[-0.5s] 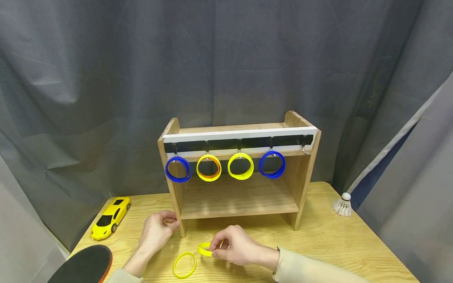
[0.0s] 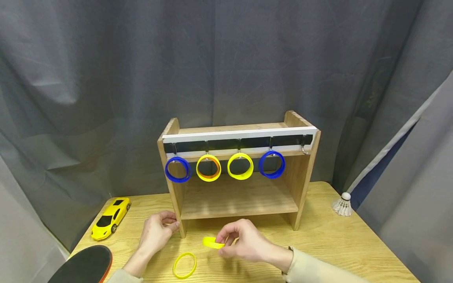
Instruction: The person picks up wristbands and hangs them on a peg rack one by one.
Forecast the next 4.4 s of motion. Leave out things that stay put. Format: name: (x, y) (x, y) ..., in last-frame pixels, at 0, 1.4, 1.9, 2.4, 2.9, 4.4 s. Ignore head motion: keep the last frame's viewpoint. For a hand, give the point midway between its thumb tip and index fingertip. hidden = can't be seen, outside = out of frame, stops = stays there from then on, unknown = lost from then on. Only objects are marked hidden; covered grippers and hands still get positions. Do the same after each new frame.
yellow wristband: (214, 243) (263, 200) (288, 176) (304, 162) stops
right hand: (225, 247) (277, 200) (304, 177) (320, 161) (319, 161) (292, 198)

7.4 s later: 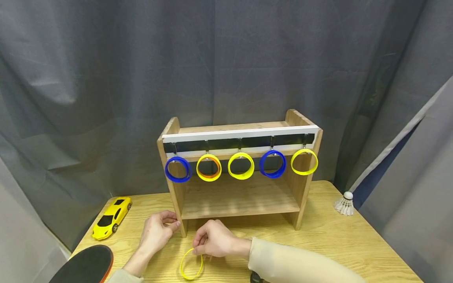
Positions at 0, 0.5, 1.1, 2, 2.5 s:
yellow wristband: (192, 264) (205, 257) (249, 229) (313, 172) (309, 159)
right hand: (202, 248) (216, 242) (261, 217) (329, 163) (326, 150)

